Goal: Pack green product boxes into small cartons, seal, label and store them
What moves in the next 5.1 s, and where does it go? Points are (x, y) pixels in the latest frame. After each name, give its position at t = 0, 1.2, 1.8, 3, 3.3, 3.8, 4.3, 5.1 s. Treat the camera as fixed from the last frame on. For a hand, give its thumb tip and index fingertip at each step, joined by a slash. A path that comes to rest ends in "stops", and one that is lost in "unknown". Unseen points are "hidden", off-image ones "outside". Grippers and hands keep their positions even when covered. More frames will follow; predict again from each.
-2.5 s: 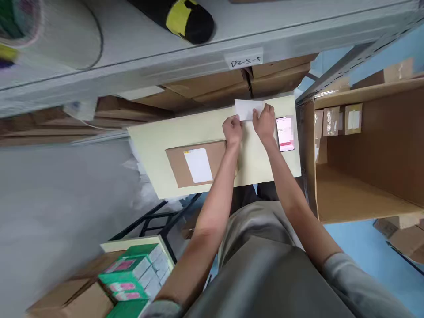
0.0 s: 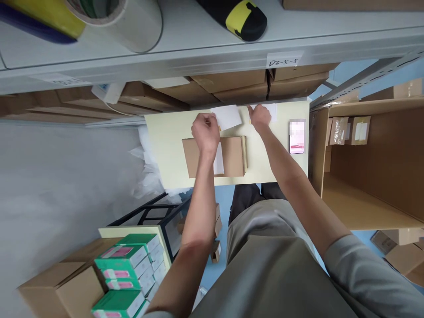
white shipping label: (227, 117) (220, 187) (160, 210) (97, 246) (75, 248) (135, 217) (121, 244) (138, 227)
label backing paper: hidden hidden hidden hidden hidden (149, 189) (116, 163) hidden
left hand: (212, 113)/(213, 120) (192, 183)/(197, 189) (119, 204)/(147, 177) (65, 272)/(103, 247) (86, 265)/(109, 251) (147, 196)/(147, 196) (118, 161)/(119, 159) (49, 232)/(78, 214)
right hand: (245, 103)/(253, 109) (229, 176)/(231, 172) (147, 238)/(180, 221) (88, 253)/(128, 223) (64, 278)/(97, 257) (98, 259)/(119, 255) (120, 255)/(139, 252) (140, 235)/(154, 233)

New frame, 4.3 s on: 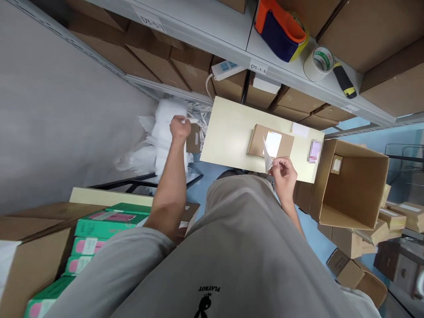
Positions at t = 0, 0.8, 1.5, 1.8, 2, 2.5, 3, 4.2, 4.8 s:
white shipping label: (268, 157) (276, 152) (267, 143) (263, 144) (263, 145) (266, 151) (263, 155) (272, 143) (271, 144)
left hand: (194, 120)/(192, 120) (251, 134)/(249, 133) (262, 142)/(259, 145) (258, 140)/(254, 143) (258, 141)/(252, 145) (264, 148)/(257, 151) (263, 150)/(256, 154) (268, 141)/(264, 141) (266, 142)/(264, 142)
right hand: (274, 160)/(272, 167) (286, 153)/(283, 158) (260, 159)/(257, 161) (254, 162)/(251, 161) (271, 152)/(267, 155) (271, 155)/(270, 158) (268, 161)/(267, 163) (280, 146)/(279, 147) (278, 147)/(277, 148)

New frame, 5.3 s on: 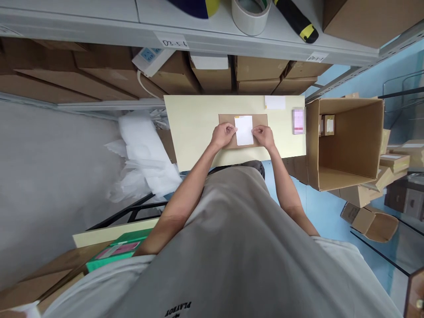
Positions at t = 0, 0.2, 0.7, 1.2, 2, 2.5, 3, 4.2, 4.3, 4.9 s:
left hand: (236, 129)/(235, 131) (236, 129)/(235, 131) (235, 130)/(235, 132) (235, 130)/(235, 133) (240, 131)/(237, 132) (240, 127)/(236, 131) (241, 126)/(245, 124) (240, 142)/(239, 127) stops
right hand: (253, 131)/(252, 133) (253, 131)/(252, 133) (254, 132)/(251, 134) (253, 131)/(252, 134) (249, 134)/(251, 133) (248, 127)/(252, 133) (252, 122)/(255, 119) (246, 137)/(246, 125) stops

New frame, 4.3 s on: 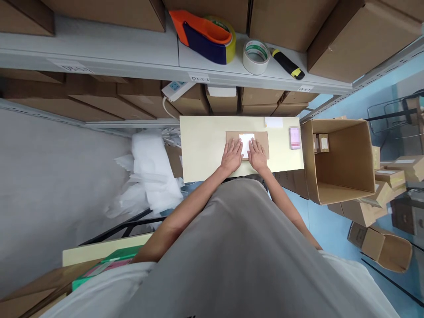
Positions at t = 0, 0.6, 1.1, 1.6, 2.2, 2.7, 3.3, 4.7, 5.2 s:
small brown carton: (247, 146) (247, 146) (247, 146) (247, 146) (247, 146) (250, 145) (263, 164) (334, 164) (320, 156)
white shipping label: (246, 146) (247, 145) (246, 145) (247, 146) (247, 146) (250, 138) hidden hidden hidden
left hand: (242, 155)/(243, 143) (242, 154)/(243, 143) (241, 157)/(244, 147) (240, 157)/(244, 148) (235, 159)/(235, 150) (230, 164)/(224, 148) (239, 164)/(240, 160) (329, 165)/(330, 160) (312, 163)/(310, 159)
right hand: (249, 151)/(249, 141) (248, 152)/(248, 142) (247, 149)/(247, 142) (250, 160)/(248, 153) (258, 160)/(259, 155) (271, 158)/(275, 150) (283, 169)/(284, 166) (328, 180)/(326, 182) unknown

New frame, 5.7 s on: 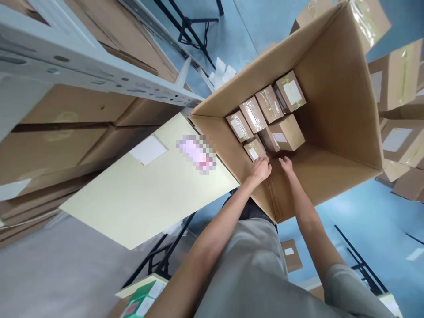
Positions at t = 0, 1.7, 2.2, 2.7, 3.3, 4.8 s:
small brown carton: (284, 135) (289, 130) (283, 137) (274, 141) (271, 144) hidden
white shipping label: (280, 137) (289, 131) (272, 144) hidden hidden hidden
left hand: (269, 165)/(269, 162) (278, 128)/(278, 121) unknown

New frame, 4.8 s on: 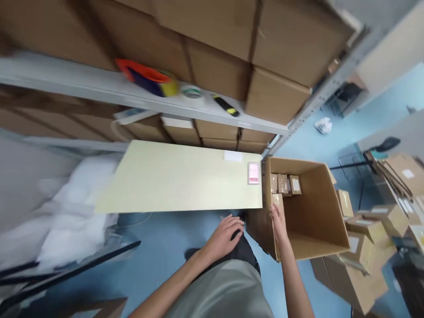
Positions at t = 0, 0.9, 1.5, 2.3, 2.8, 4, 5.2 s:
green product box: hidden hidden hidden hidden outside (156, 169) (14, 129)

